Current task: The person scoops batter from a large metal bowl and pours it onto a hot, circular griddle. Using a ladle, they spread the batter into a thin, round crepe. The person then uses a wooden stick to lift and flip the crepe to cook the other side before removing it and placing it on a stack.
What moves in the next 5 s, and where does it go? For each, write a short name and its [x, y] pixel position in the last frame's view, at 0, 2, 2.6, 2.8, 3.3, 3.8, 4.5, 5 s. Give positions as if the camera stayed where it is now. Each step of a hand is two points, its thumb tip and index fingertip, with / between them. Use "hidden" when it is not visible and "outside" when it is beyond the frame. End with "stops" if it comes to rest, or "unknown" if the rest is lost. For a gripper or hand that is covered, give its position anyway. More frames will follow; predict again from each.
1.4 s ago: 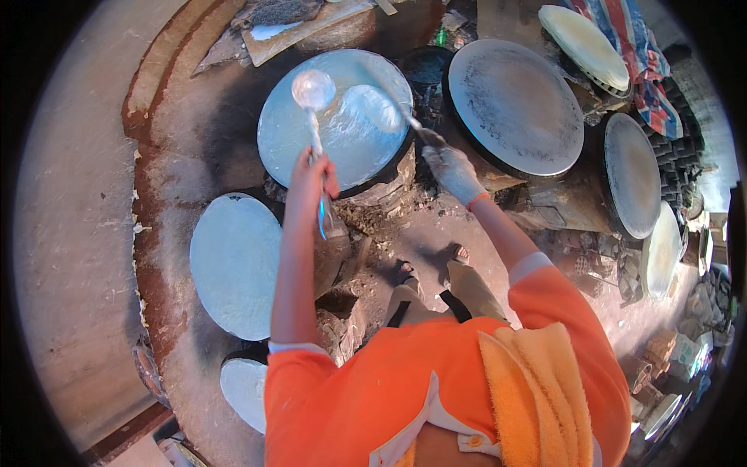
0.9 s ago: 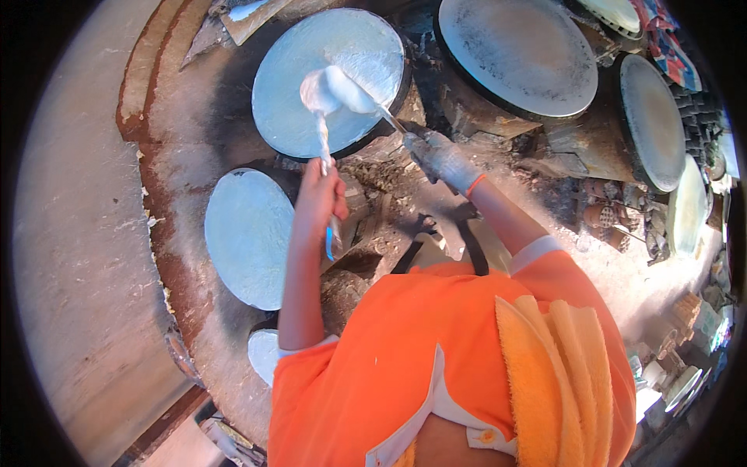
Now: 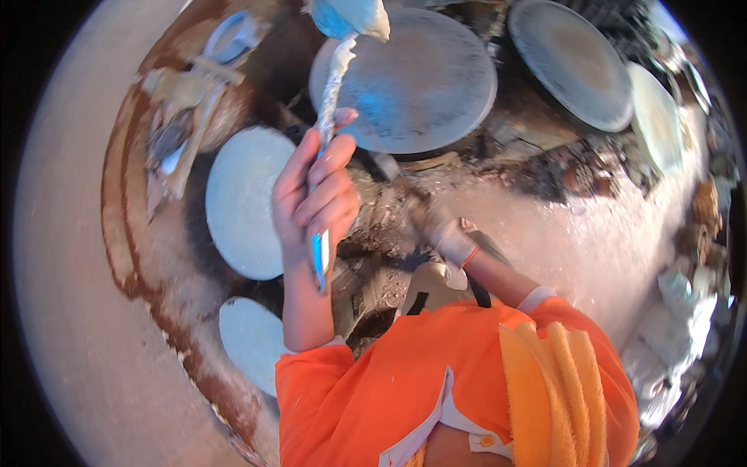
metal ladle with blue handle: [327, 123] [275, 165] [293, 156] [308, 144] [295, 100] [341, 178] [255, 175] [319, 266]
long flat spreader stick with wooden handle: [400, 187] [455, 65] [410, 62] [391, 104] [403, 88] [406, 96] [401, 156] [447, 164]
left hand: [305, 136]/[345, 112] [264, 202]/[290, 178] [290, 186]/[309, 166] [304, 170]/[322, 154] [304, 112]/[314, 109] [362, 227]/[345, 212] [284, 217]/[283, 198] [357, 298]/[341, 276]
right hand: [403, 215]/[403, 215] [456, 100]/[457, 90] [439, 96]/[435, 91] [440, 123]/[440, 119] [450, 121]/[440, 108] [442, 113]/[430, 104] [416, 195]/[417, 211] [461, 209]/[460, 219]

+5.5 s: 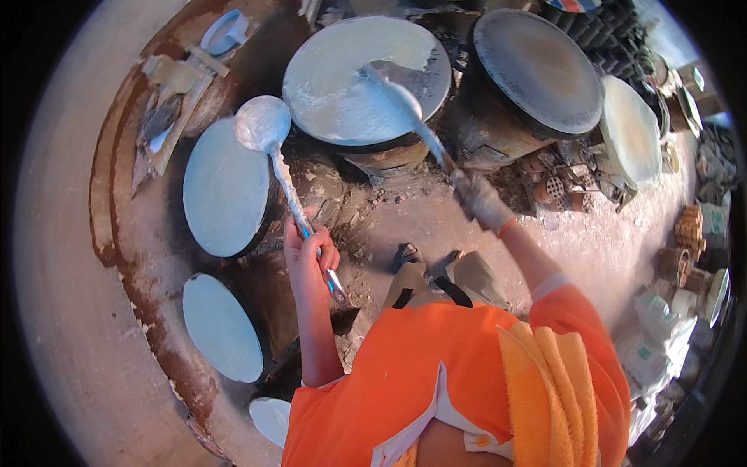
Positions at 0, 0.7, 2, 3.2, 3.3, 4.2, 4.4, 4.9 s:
metal ladle with blue handle: [291, 196] [352, 153] [331, 79] [260, 225] [249, 242] [223, 239] [241, 195] [353, 50]
long flat spreader stick with wooden handle: [430, 140] [445, 124] [403, 122] [401, 136] [378, 155] [336, 172] [350, 150] [413, 72]
left hand: [324, 232]/[313, 210] [379, 197]/[367, 172] [334, 92]/[339, 97] [262, 236]/[274, 218] [256, 247]/[262, 238] [234, 261]/[240, 240] [244, 206]/[251, 195] [365, 56]/[359, 59]
right hand: [452, 177]/[455, 190] [472, 148]/[472, 159] [432, 149]/[425, 133] [430, 174]/[422, 154] [417, 185]/[409, 169] [382, 196]/[372, 184] [392, 180]/[380, 164] [437, 106]/[436, 95]

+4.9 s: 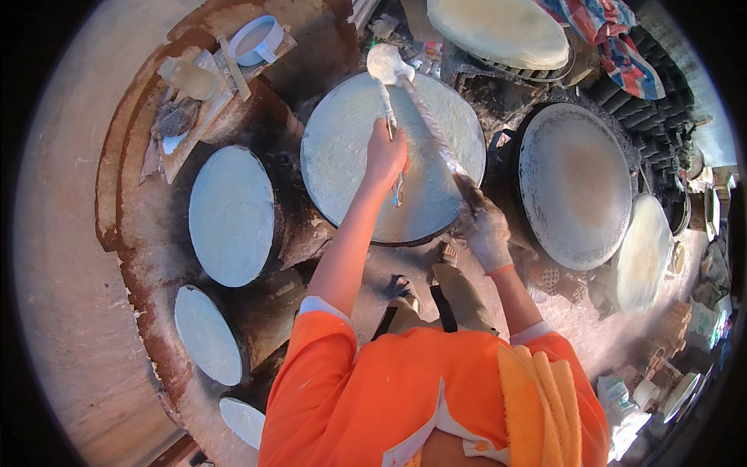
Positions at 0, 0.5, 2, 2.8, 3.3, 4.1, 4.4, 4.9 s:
metal ladle with blue handle: [390, 119] [341, 153] [280, 306] outside outside outside outside outside
long flat spreader stick with wooden handle: [448, 158] [398, 152] [380, 191] outside outside outside outside outside
left hand: [401, 132]/[394, 132] [358, 168]/[355, 166] [291, 316]/[298, 303] outside outside outside outside outside
right hand: [460, 206]/[463, 191] [422, 199]/[420, 181] [395, 210]/[386, 190] outside outside outside outside outside

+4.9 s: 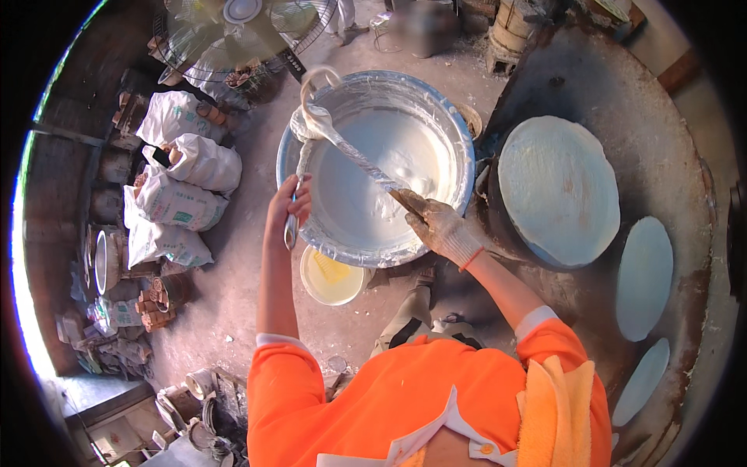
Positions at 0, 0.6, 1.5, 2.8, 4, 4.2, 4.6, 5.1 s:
metal ladle with blue handle: [300, 173] [468, 237] outside outside outside outside outside outside
long flat spreader stick with wooden handle: [383, 181] [515, 302] outside outside outside outside outside outside
left hand: [293, 178]/[308, 177] [457, 237]/[461, 241] outside outside outside outside outside outside
right hand: [411, 216]/[399, 192] [502, 335]/[505, 330] outside outside outside outside outside outside

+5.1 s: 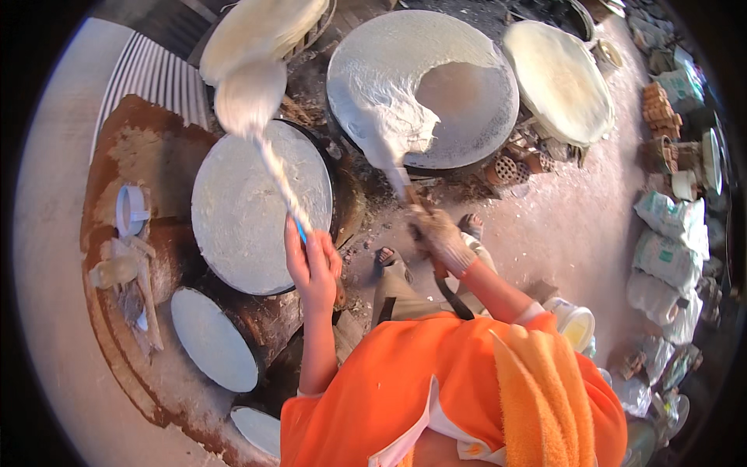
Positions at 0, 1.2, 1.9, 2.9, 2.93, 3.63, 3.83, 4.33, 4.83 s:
metal ladle with blue handle: [280, 181] [309, 236] [374, 207] [425, 136] [419, 134] [412, 68] [400, 112] [423, 186] [360, 281]
long flat spreader stick with wooden handle: [403, 187] [469, 168] [493, 151] [501, 131] [491, 132] [482, 118] [505, 133] [454, 172] [457, 151]
left hand: [314, 234]/[296, 208] [351, 290]/[327, 257] [420, 255]/[384, 216] [445, 202]/[434, 158] [440, 201]/[429, 158] [414, 89]/[416, 84] [410, 133]/[401, 127] [425, 196]/[435, 192] [356, 297]/[376, 285]
right hand: [424, 209]/[418, 223] [469, 228]/[471, 214] [510, 185]/[503, 196] [507, 157]/[509, 141] [503, 159]/[503, 146] [508, 157]/[502, 137] [515, 177]/[506, 162] [471, 188]/[464, 196] [474, 194]/[467, 170]

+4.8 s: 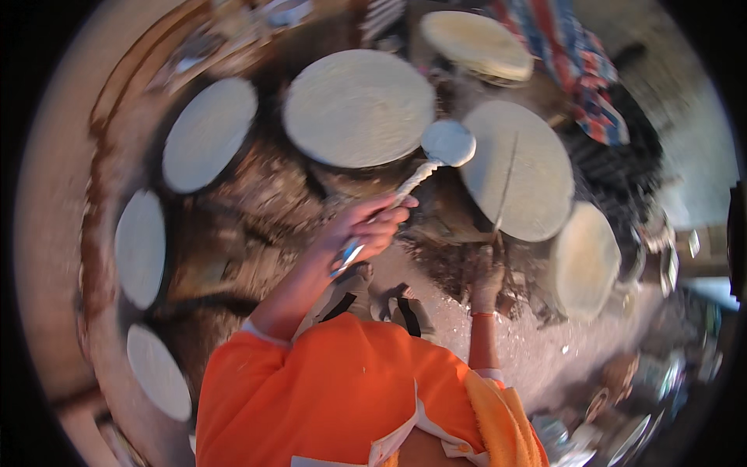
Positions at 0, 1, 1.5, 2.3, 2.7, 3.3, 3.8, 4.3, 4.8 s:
metal ladle with blue handle: [405, 189] [194, 457] outside outside outside [231, 462] outside outside outside
long flat spreader stick with wooden handle: [500, 216] [211, 465] outside outside outside [224, 436] [217, 434] [226, 455] [240, 464]
large thin round crepe with browned spots: hidden outside outside [165, 408] [166, 396] stops
left hand: [388, 196]/[410, 203] [207, 460]/[204, 451] outside outside outside [249, 465]/outside outside outside outside
right hand: [482, 250]/[491, 234] [210, 392]/[198, 395] [214, 438]/[208, 427] [146, 382]/[142, 373] [225, 456]/[209, 453] [238, 436]/[228, 431] [234, 434]/[223, 430] [230, 449]/[226, 445] [240, 453]/[236, 451]

